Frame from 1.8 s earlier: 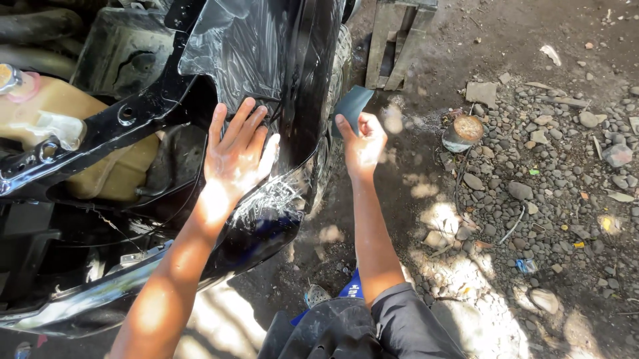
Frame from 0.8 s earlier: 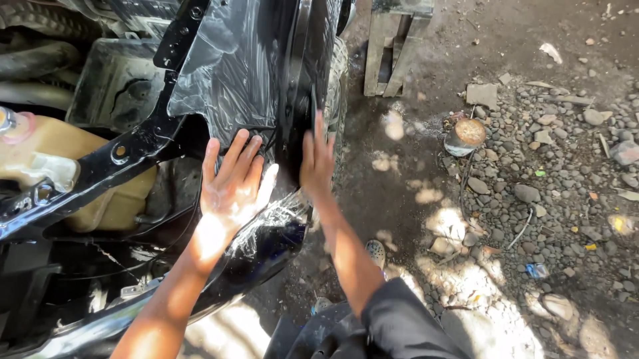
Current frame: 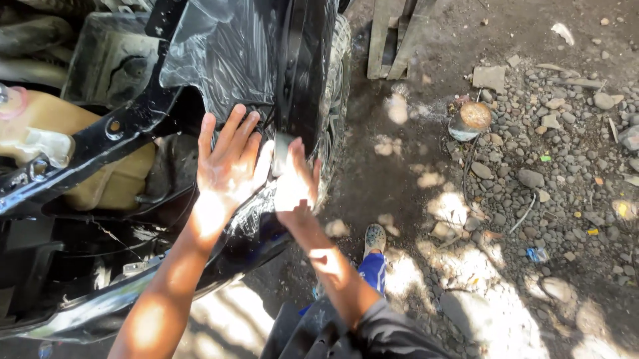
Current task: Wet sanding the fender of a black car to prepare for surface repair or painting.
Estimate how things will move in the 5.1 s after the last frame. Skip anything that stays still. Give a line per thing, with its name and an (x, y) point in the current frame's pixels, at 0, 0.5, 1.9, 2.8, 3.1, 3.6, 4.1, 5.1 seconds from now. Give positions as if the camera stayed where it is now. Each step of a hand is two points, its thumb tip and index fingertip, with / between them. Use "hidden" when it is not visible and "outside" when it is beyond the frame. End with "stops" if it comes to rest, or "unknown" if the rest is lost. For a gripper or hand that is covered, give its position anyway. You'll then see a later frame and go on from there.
folded gray-green sandpaper: (284, 153) (343, 110) (285, 163) (313, 125) (322, 113) (321, 116) (373, 84) (287, 137)
left hand: (267, 140)/(254, 135) (261, 140)/(249, 136) (262, 141)/(249, 132) (265, 134)/(253, 119) (267, 131)/(255, 120) (267, 129)/(255, 119) (272, 129)/(258, 123) (272, 135)/(258, 124)
right hand: (292, 164)/(300, 137) (325, 131)/(322, 144) (279, 175)/(285, 152) (300, 138)/(305, 116) (308, 122)/(308, 125) (308, 134)/(305, 128) (366, 93)/(366, 89) (269, 145)/(304, 125)

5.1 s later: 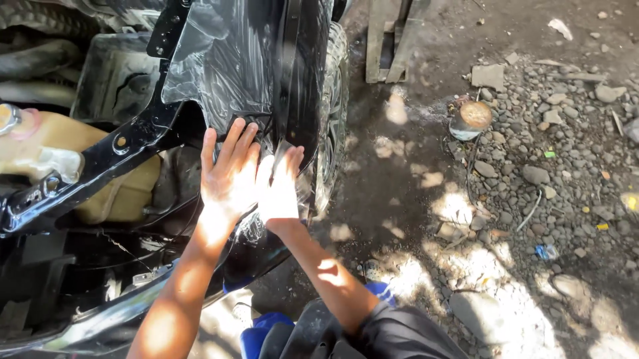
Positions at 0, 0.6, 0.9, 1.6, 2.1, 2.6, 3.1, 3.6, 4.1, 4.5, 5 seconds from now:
folded gray-green sandpaper: (283, 154) (320, 153) (335, 152) hidden hidden hidden (379, 104) (351, 116) (293, 111) (324, 175) (342, 189)
left hand: (265, 155)/(252, 145) (255, 163)/(242, 156) (258, 157)/(244, 152) (256, 160)/(243, 156) (256, 160)/(244, 155) (265, 161)/(250, 159) (273, 163)/(257, 161) (264, 161)/(251, 161) (253, 172)/(243, 171) (272, 175)/(261, 172) (323, 193)/(318, 184)
right hand: (266, 162)/(298, 141) (337, 149)/(317, 139) (330, 151)/(330, 136) (286, 122)/(311, 112) (294, 110)/(312, 95) (291, 148)/(305, 133) (379, 98)/(377, 90) (347, 111)/(358, 108) (290, 122)/(300, 95) (334, 172)/(329, 156) (354, 196)/(352, 178)

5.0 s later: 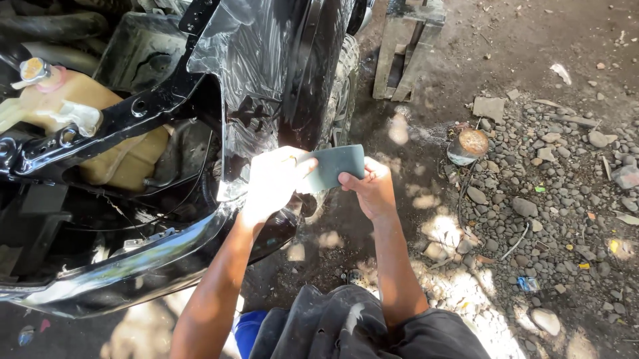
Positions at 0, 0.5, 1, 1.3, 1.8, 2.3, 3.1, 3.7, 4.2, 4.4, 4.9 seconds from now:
folded gray-green sandpaper: (332, 168) (355, 131) (317, 92) (313, 87) (305, 78) (306, 113) (355, 83) (326, 61) (320, 81) (318, 91) (321, 87)
left hand: (314, 165)/(311, 158) (275, 131)/(268, 113) (271, 125)/(259, 114) (270, 124)/(258, 115) (267, 124)/(258, 116) (261, 121)/(258, 116) (262, 114)/(260, 111) (266, 117)/(263, 113) stops
right hand: (343, 177)/(344, 162) (350, 142)/(354, 127) (300, 110)/(318, 90) (281, 135)/(307, 113) (292, 94)/(310, 69) (294, 129)/(311, 107) (364, 82)/(364, 70) (313, 75)/(325, 65) (309, 97)/(322, 80) (304, 107)/(322, 92) (317, 90)/(327, 76)

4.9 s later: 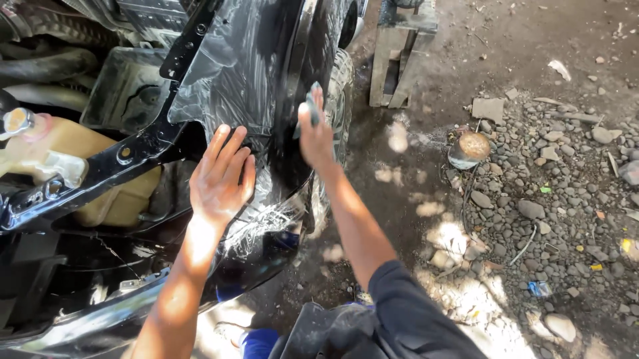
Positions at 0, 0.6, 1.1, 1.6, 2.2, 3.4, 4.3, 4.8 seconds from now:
folded gray-green sandpaper: (310, 107) (341, 194) (333, 202) (332, 194) (341, 198) (308, 80) hidden hidden
left hand: (248, 153)/(246, 149) (333, 206)/(310, 185) (308, 184)/(307, 191) (320, 188)/(317, 192) (320, 191)/(320, 191) (243, 152)/(226, 138) (249, 153)/(237, 144) (258, 152)/(244, 144)
right hand: (306, 112)/(317, 94) (352, 186)/(335, 173) (347, 205)/(348, 184) (349, 201)/(344, 200) (334, 211)/(330, 190) (308, 96)/(325, 70) (294, 140)/(313, 119) (313, 102)/(325, 81)

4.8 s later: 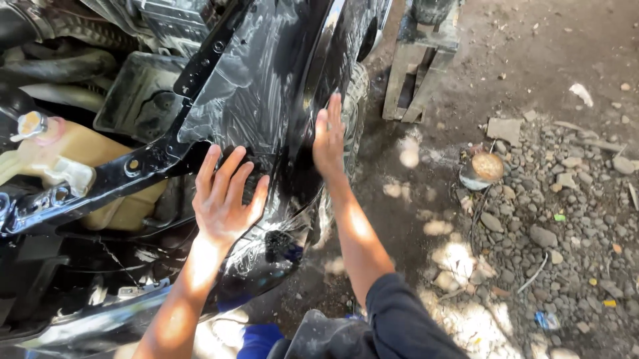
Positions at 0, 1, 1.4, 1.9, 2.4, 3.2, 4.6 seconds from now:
left hand: (261, 174)/(248, 166) (252, 169)/(242, 164) (251, 167)/(241, 162) (251, 164)/(240, 160) (249, 165)/(239, 160) (248, 161)/(237, 157) (248, 158)/(242, 154)
right hand: (319, 123)/(333, 102) (300, 183)/(308, 154) (281, 190)/(294, 157) (273, 181)/(284, 153) (281, 163)/(294, 130) (286, 171)/(302, 140) (320, 107)/(338, 86)

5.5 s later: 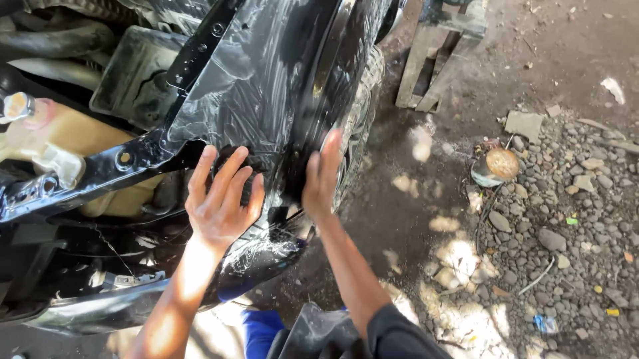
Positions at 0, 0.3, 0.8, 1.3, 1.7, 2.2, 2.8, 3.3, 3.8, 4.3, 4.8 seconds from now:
folded gray-green sandpaper: (328, 138) (323, 154) (316, 140) (331, 77) (358, 178) (393, 249) (361, 254) (292, 184) (294, 178) (344, 186) (288, 205)
left hand: (254, 171)/(248, 168) (252, 168)/(246, 166) (249, 170)/(242, 169) (250, 172)/(242, 166) (301, 178)/(308, 139) (356, 116)/(358, 77) (328, 268)/(324, 246) (231, 214)/(226, 212) (237, 199)/(227, 198) (231, 199)/(224, 202) (230, 198)/(223, 201)
right hand: (317, 157)/(335, 132) (316, 162)/(331, 134) (298, 165)/(312, 130) (313, 123)/(320, 92) (369, 178)/(365, 172) (396, 248)/(414, 238) (357, 260)/(363, 252) (278, 203)/(304, 181) (269, 204)/(282, 184) (341, 181)/(333, 180) (283, 217)/(288, 198)

